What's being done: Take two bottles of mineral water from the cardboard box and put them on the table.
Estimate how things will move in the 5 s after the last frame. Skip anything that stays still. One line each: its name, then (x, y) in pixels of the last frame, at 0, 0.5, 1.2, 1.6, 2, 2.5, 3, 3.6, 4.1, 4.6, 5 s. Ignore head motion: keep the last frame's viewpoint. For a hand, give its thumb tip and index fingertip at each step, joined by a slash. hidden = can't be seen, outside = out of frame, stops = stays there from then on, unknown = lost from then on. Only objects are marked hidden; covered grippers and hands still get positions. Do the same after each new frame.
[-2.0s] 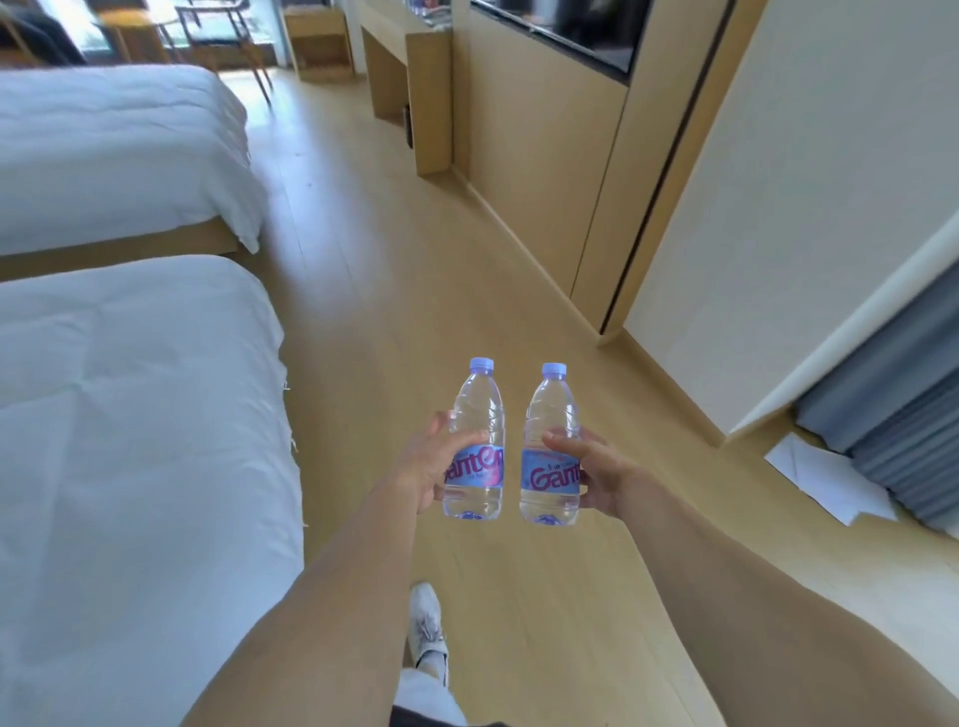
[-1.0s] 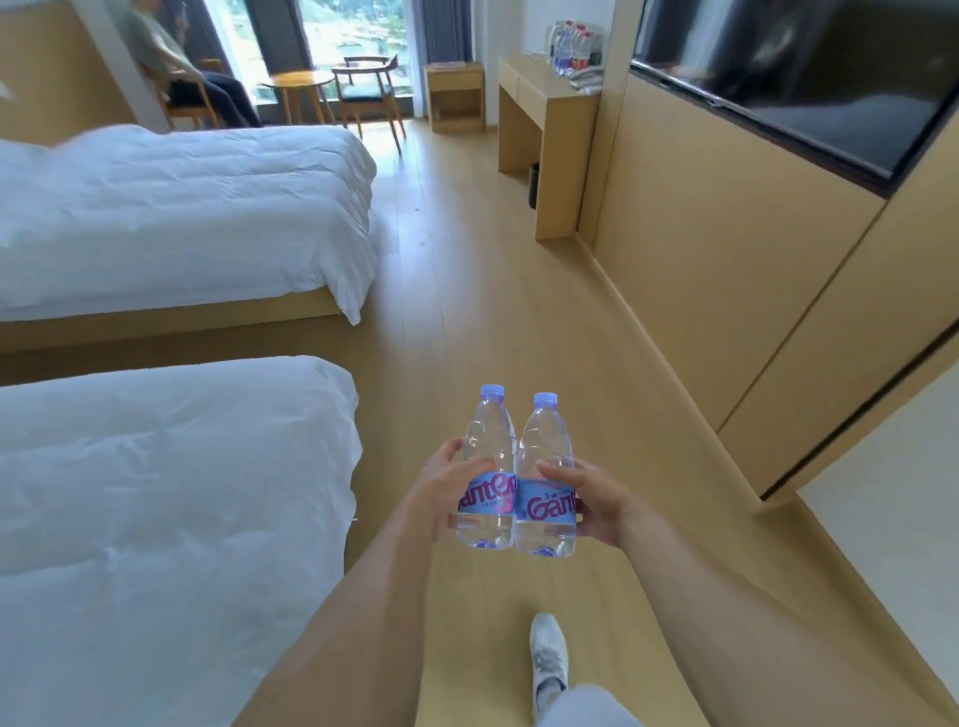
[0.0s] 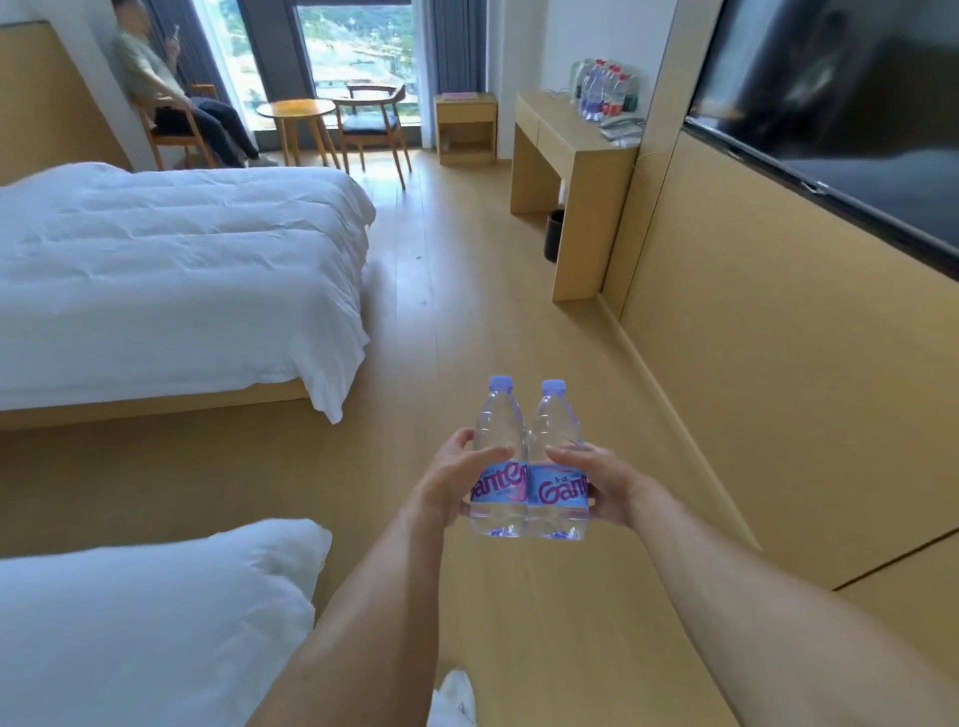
Ganten water bottle with purple cap: (499, 462) (467, 339) (434, 241) (427, 212) (423, 169) (430, 143) (441, 115) (468, 94) (506, 89) (558, 92) (580, 92)
Ganten water bottle with purple cap: (556, 465) (512, 346) (466, 243) (456, 217) (448, 173) (453, 145) (459, 115) (484, 99) (519, 94) (567, 96) (586, 98)
left hand: (515, 454)/(499, 442) (477, 332)/(470, 328) (443, 233)/(433, 236) (435, 205)/(428, 208) (428, 163)/(425, 166) (434, 138)/(429, 138) (445, 111)/(440, 112) (471, 91)/(470, 91) (508, 83)/(511, 89) (557, 90)/(563, 92) (576, 94)/(587, 87)
right hand: (542, 457)/(549, 455) (498, 334)/(508, 344) (457, 235)/(459, 246) (447, 209)/(451, 222) (440, 166)/(446, 176) (448, 140)/(451, 146) (454, 111)/(457, 116) (480, 92)/(485, 102) (515, 87)/(521, 97) (563, 88)/(570, 100) (580, 95)/(592, 100)

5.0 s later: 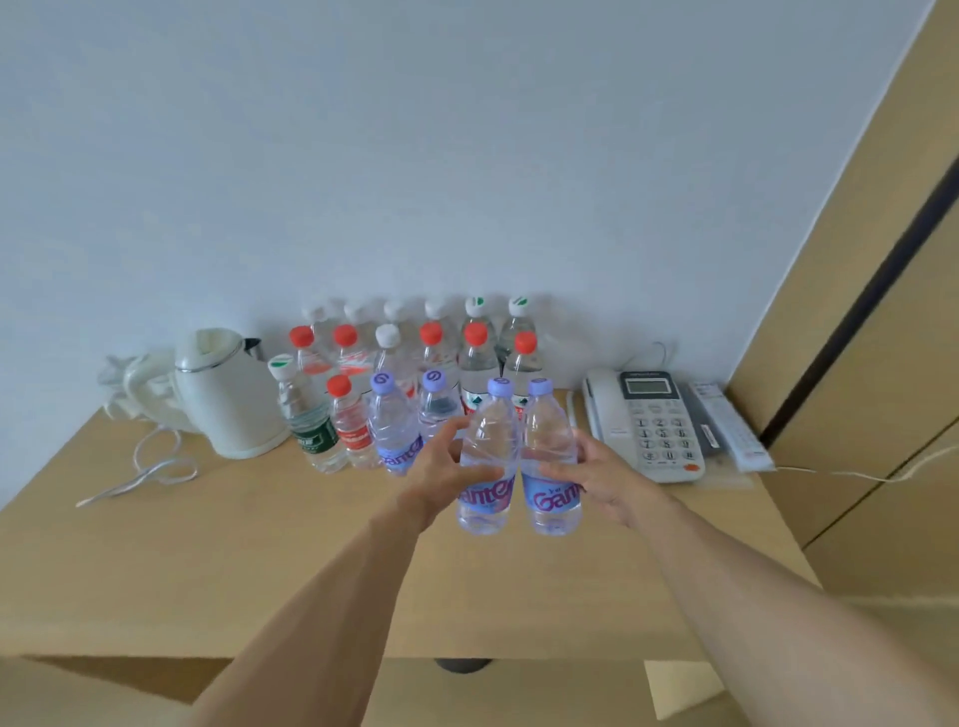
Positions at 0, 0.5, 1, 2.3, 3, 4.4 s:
Ganten water bottle with purple cap: (489, 460) (492, 461) (490, 469) (494, 467) (490, 431) (487, 425)
Ganten water bottle with purple cap: (550, 460) (544, 458) (542, 469) (545, 465) (543, 466) (534, 423)
left hand: (500, 478)/(482, 429) (496, 488)/(487, 429) (499, 494)/(489, 436) (496, 445)/(493, 401) (486, 391)/(492, 377) (434, 385)/(426, 355)
right hand: (536, 475)/(542, 445) (533, 485)/(547, 441) (539, 496)/(547, 443) (537, 474)/(544, 430) (536, 469)/(545, 430) (530, 418)/(542, 391)

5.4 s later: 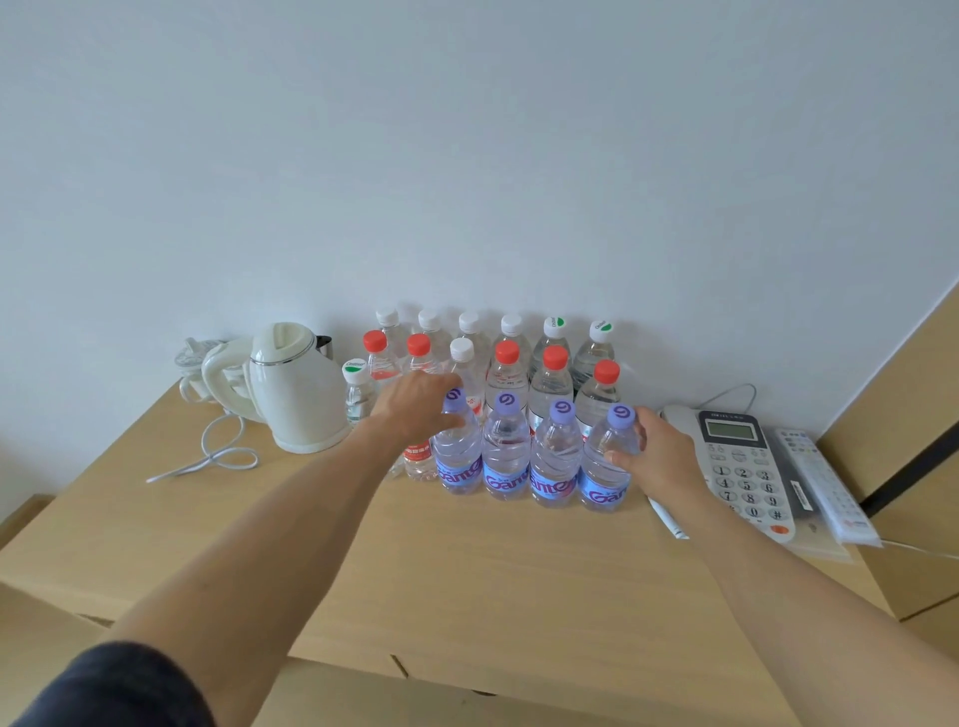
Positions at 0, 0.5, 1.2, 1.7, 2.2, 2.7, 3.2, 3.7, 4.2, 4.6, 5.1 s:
left hand: (462, 416)/(455, 384) (426, 410)/(431, 380) (408, 408)/(415, 379) (374, 397)/(359, 368) (373, 400)/(356, 370) (371, 400)/(354, 374) (396, 389)/(379, 345) (469, 413)/(466, 383) (465, 419)/(469, 381) (471, 416)/(475, 377) (569, 417)/(569, 398)

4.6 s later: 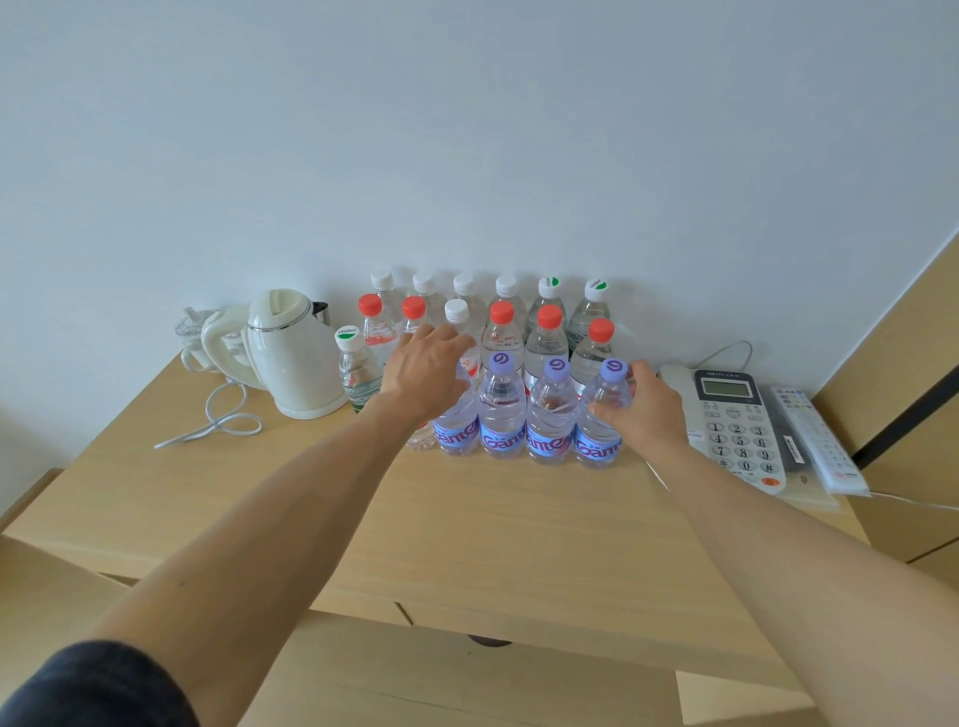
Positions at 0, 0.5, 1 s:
left hand: (466, 376)/(470, 338) (563, 375)/(563, 358) (563, 360)/(546, 338)

